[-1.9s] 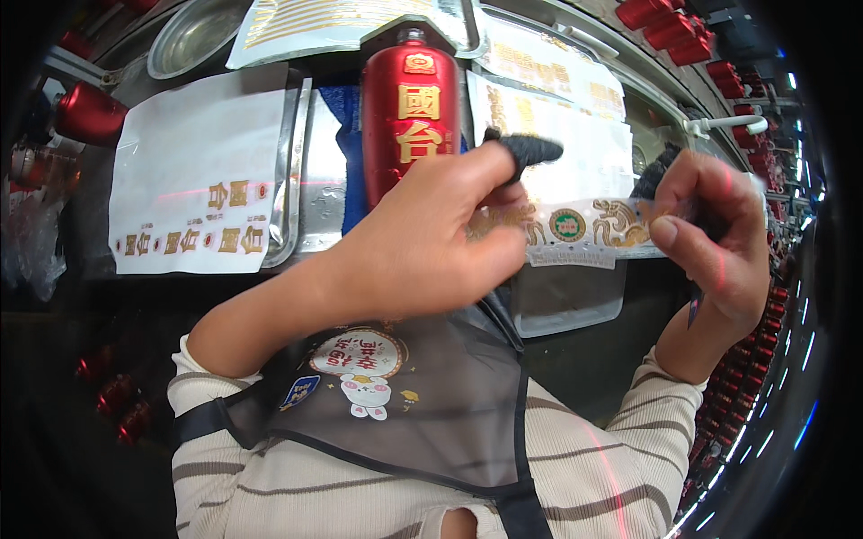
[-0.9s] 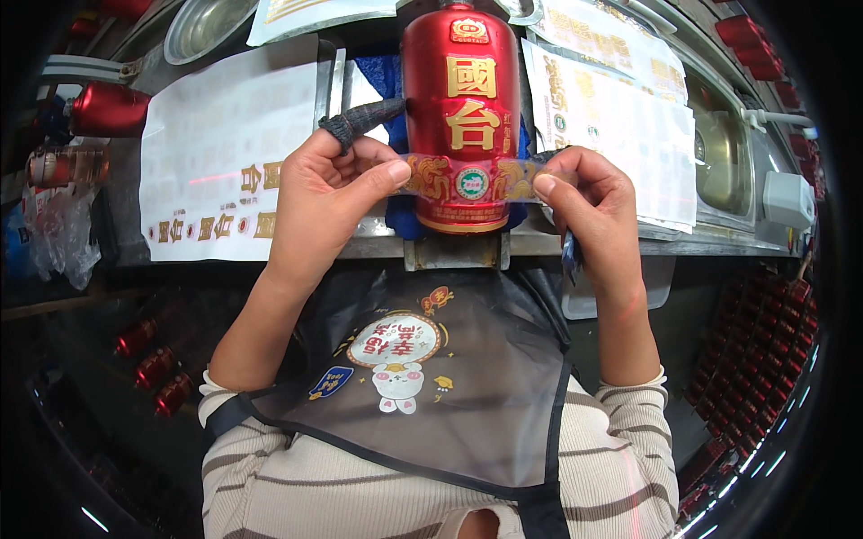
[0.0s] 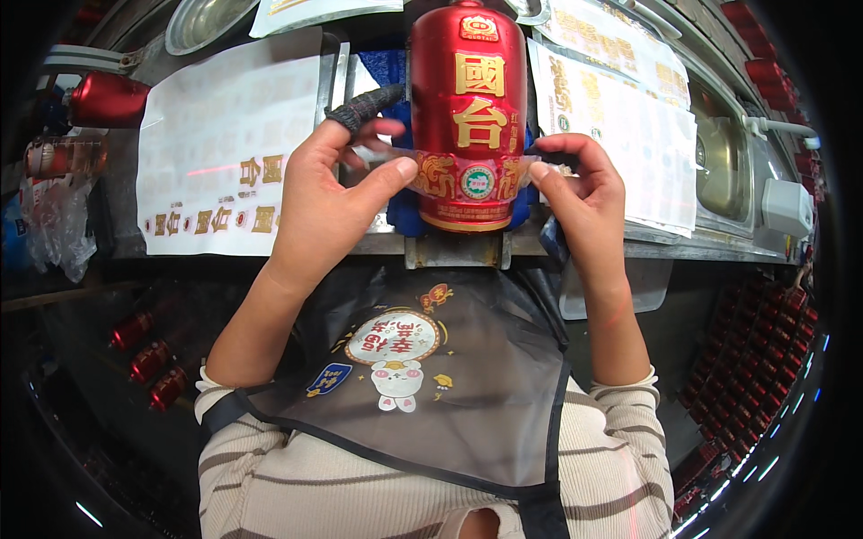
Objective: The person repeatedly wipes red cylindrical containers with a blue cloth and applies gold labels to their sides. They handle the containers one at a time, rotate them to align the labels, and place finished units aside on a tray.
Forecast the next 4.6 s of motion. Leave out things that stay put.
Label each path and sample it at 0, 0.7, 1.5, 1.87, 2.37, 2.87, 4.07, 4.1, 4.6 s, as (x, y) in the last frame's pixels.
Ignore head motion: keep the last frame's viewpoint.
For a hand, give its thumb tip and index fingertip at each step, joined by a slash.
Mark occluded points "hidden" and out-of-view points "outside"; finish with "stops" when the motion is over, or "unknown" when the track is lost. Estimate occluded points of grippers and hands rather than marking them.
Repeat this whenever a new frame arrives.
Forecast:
dark blue scraper card: (553, 239) (543, 242) (545, 242) (539, 244) (526, 250) (527, 248) (544, 260) (543, 261) (581, 214)
left hand: (406, 158)/(392, 107) (445, 170)/(413, 95) (468, 178)/(429, 112) (469, 175)/(430, 104) (475, 191)/(436, 105) (460, 171)/(428, 97) (425, 180)/(414, 115) (434, 185)/(419, 115) (442, 196)/(410, 107)
right hand: (539, 167)/(543, 150) (505, 164)/(521, 125) (509, 162)/(521, 121) (503, 162)/(521, 122) (480, 175)/(522, 125) (486, 169)/(522, 126) (518, 189)/(526, 131) (515, 189)/(525, 131) (594, 159)/(580, 141)

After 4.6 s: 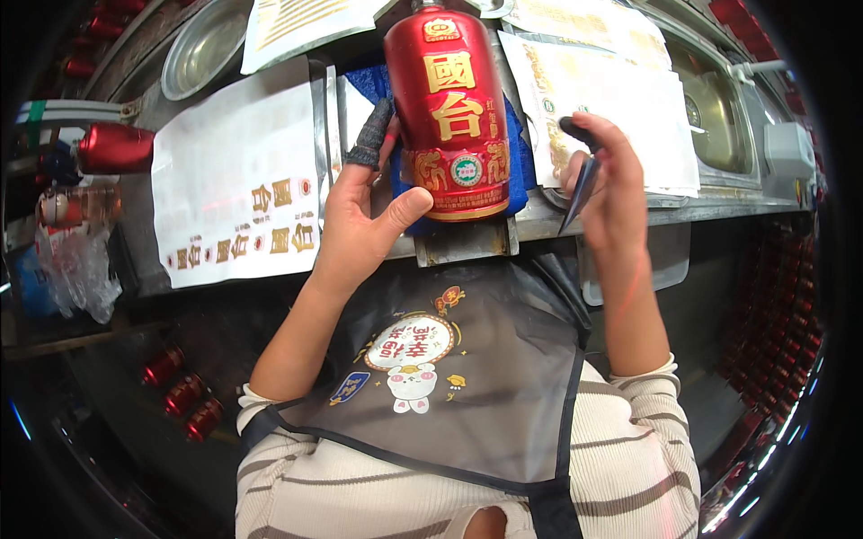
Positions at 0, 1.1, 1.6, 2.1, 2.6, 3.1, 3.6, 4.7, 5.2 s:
red bottle with gold characters: (448, 112) (459, 114) (464, 111) (466, 107) (451, 108) (452, 108) (460, 109) (459, 103) (452, 112)
gold dragon label with green seal: (465, 170) (484, 169) (491, 163) (491, 168) (470, 165) (469, 167) (480, 166) hidden (477, 161)
dark blue scraper card: (580, 193) (546, 173) (453, 243) (573, 181) (507, 308) (544, 185) (544, 185) (444, 168) (467, 209)
left hand: (437, 195)/(397, 117) (448, 195)/(417, 131) (421, 177)/(418, 129) (448, 220)/(414, 119) (480, 210)/(421, 90) (437, 159)/(404, 100) (442, 152)/(421, 103) (469, 194)/(397, 99) (479, 200)/(396, 98)
right hand: (581, 135)/(567, 121) (548, 164)/(569, 143) (463, 276)/(433, 267) (570, 159)/(580, 143) (503, 295)/(472, 277) (525, 189)/(542, 156) (524, 189)/(537, 155) (463, 211)/(409, 195) (486, 229)/(437, 212)

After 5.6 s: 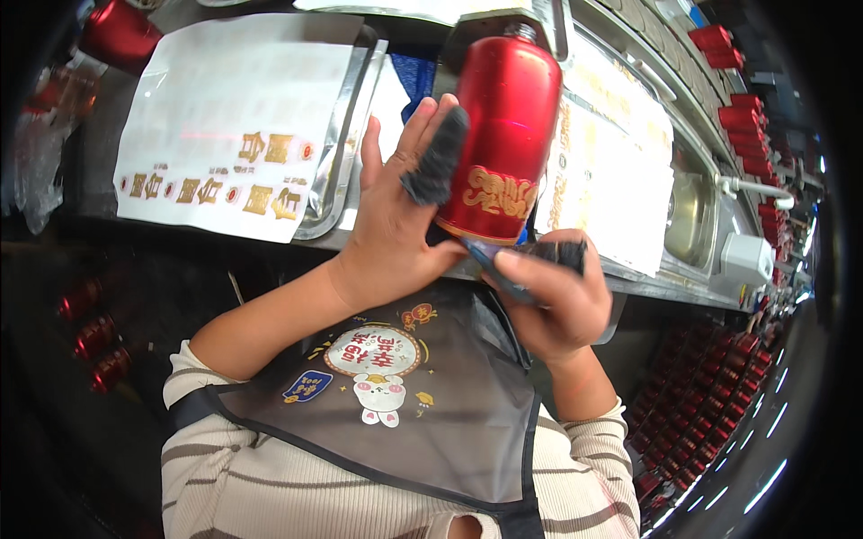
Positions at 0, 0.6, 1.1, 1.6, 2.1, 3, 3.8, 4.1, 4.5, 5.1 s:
red bottle with gold characters: (503, 135) (481, 130) (490, 132) (495, 134) (489, 135) (497, 139) (507, 138) (504, 134) (507, 136) (506, 129)
gold dragon label with green seal: (499, 193) (465, 194) (470, 192) (482, 196) (474, 192) (485, 201) (503, 199) (484, 189) (516, 201) hidden
dark blue scraper card: (496, 267) (509, 221) (525, 279) (515, 276) (561, 232) (563, 239) (564, 262) (543, 217) (492, 268) (561, 239)
left hand: (481, 239)/(484, 127) (461, 233)/(452, 120) (471, 258)/(440, 103) (493, 200)/(452, 131) (474, 248)/(448, 131) (478, 238)/(460, 123) (459, 234)/(482, 182) (462, 226)/(473, 125) (493, 229)/(533, 149) (522, 238)/(565, 150)
right hand: (530, 235)/(525, 226) (540, 205)/(552, 198) (536, 204)/(524, 206) (512, 196)/(524, 195) (577, 206)/(575, 190) (567, 220)/(587, 205) (533, 262)/(553, 241) (534, 235)/(552, 205) (514, 260)/(521, 237) (542, 239)/(562, 226)

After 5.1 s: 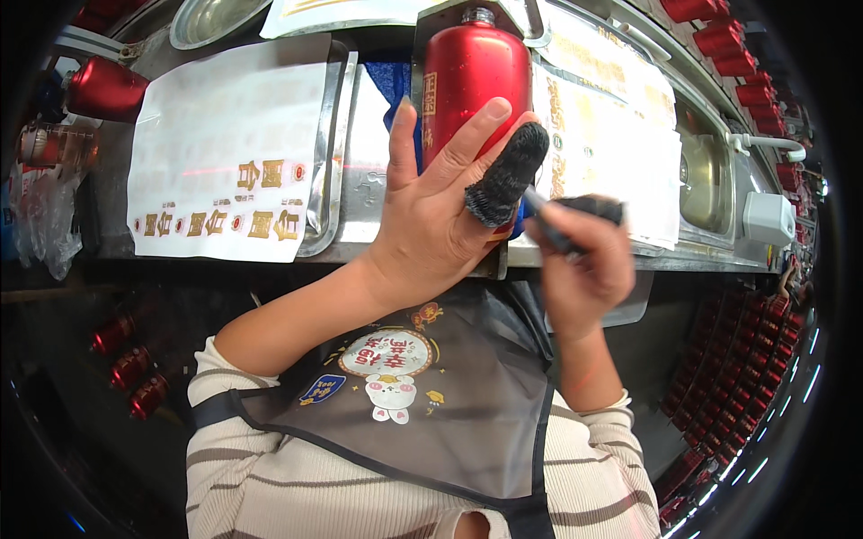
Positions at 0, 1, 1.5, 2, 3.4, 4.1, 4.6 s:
red bottle with gold characters: (475, 121) (465, 145) (506, 132) (457, 154) (138, 430) (177, 518) (177, 518)
gold dragon label with green seal: hidden (466, 197) (494, 188) (485, 267) hidden hidden hidden
dark blue scraper card: (550, 224) (524, 158) (595, 218) hidden hidden (547, 338) (550, 295)
plain red bottle: (106, 90) (106, 90) (106, 90) (106, 90) (106, 90) (106, 90) (16, 245)
left hand: (513, 228)/(533, 133) (480, 128)/(458, 90) (508, 14)/(477, 41) (346, 72)/(327, 76) (129, 427)/(130, 438) (107, 181)/(89, 193) (29, 203)/(11, 236)
right hand: (533, 226)/(546, 211) (512, 143)/(534, 126) (587, 192)/(588, 169) (480, 300)/(503, 155) (400, 78)/(363, 12) (484, 242)/(471, 151) (494, 197)/(476, 119)

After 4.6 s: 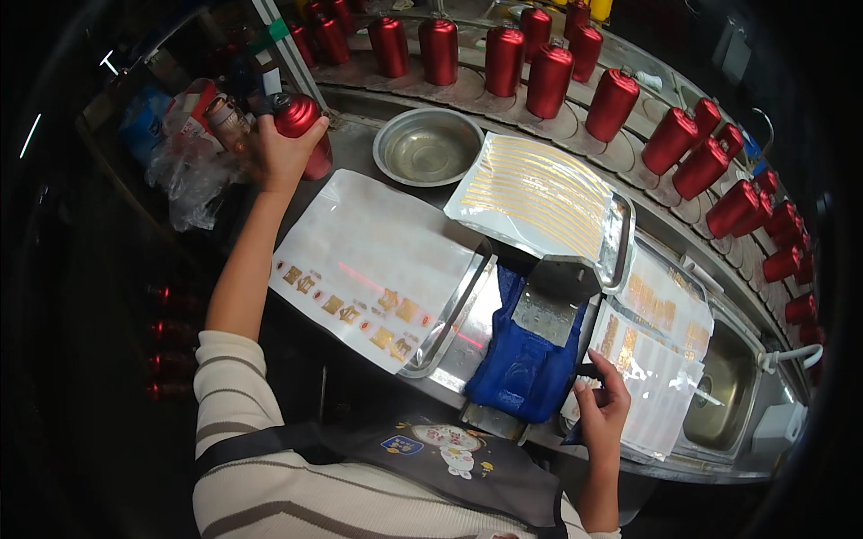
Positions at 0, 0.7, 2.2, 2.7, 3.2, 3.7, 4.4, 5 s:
dark blue scraper card: (573, 433) hidden (654, 142) (687, 179) hidden hidden (638, 425) (627, 416)
plain red bottle: (303, 135) (551, 359) (562, 327) stops
plain red bottle: hidden hidden (602, 87) (446, 63) (315, 136) (315, 116) stops
plain red bottle: hidden hidden (648, 127) (683, 157) (607, 121) (357, 144) (255, 171) (255, 171)
left hand: (324, 120)/(281, 106) (576, 348)/(543, 298) (623, 74)/(603, 70) (429, 17)/(426, 19) (312, 95)/(283, 107) (392, 164)/(351, 95) (362, 155)/(342, 151) (444, 178)/(425, 172)
right hand: (577, 386)/(591, 355) (512, 413)/(581, 359) (640, 107)/(675, 114) (681, 141)/(708, 151) (612, 113)/(632, 90) (470, 185)/(504, 83) (657, 357)/(662, 332) (639, 351)/(650, 321)

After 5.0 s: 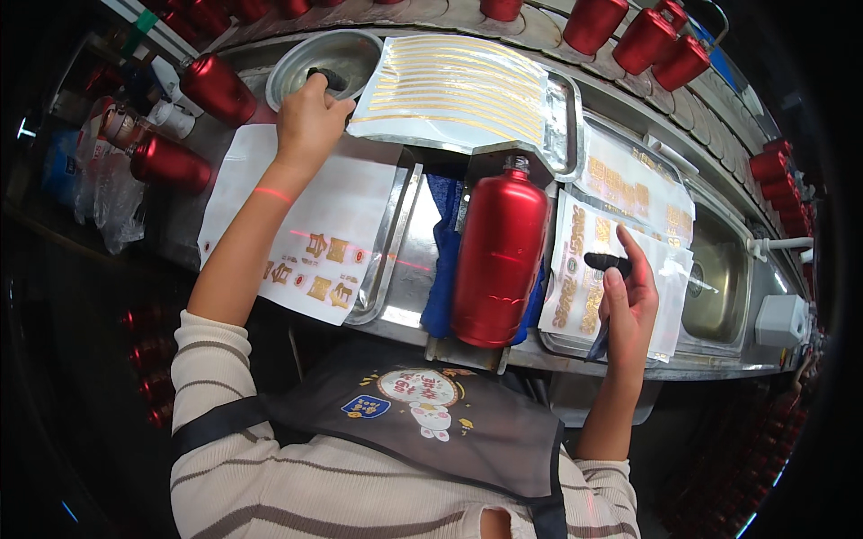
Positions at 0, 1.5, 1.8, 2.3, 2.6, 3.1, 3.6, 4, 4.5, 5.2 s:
dark blue scraper card: (599, 344) (581, 356) (555, 363) (518, 372) (516, 365) (515, 368) (516, 366) (511, 362) (516, 377) (515, 372)
plain red bottle: (499, 256) (499, 256) (499, 256) (499, 256) (499, 256) (486, 244) (486, 241) (489, 234) stops
thin gold strip label: hidden (517, 289) (531, 313) (477, 308) (478, 300) (486, 307) (484, 303) (490, 302) (490, 306) (497, 305)
left hand: (352, 105)/(329, 104) (481, 276)/(487, 229) (499, 308)/(525, 288) (451, 305)/(447, 274) (449, 293)/(444, 262) (471, 300)/(453, 234) (465, 311)/(443, 245) (475, 299)/(453, 243) (468, 294)/(456, 242) (457, 323)/(457, 292)
right hand: (605, 268)/(618, 228) (575, 298)/(574, 288) (562, 301)/(536, 278) (500, 311)/(510, 315) (506, 302)/(514, 309) (508, 307)/(515, 315) (507, 303)/(516, 310) (497, 304)/(517, 308) (511, 317)/(524, 322) (511, 310)/(522, 319)

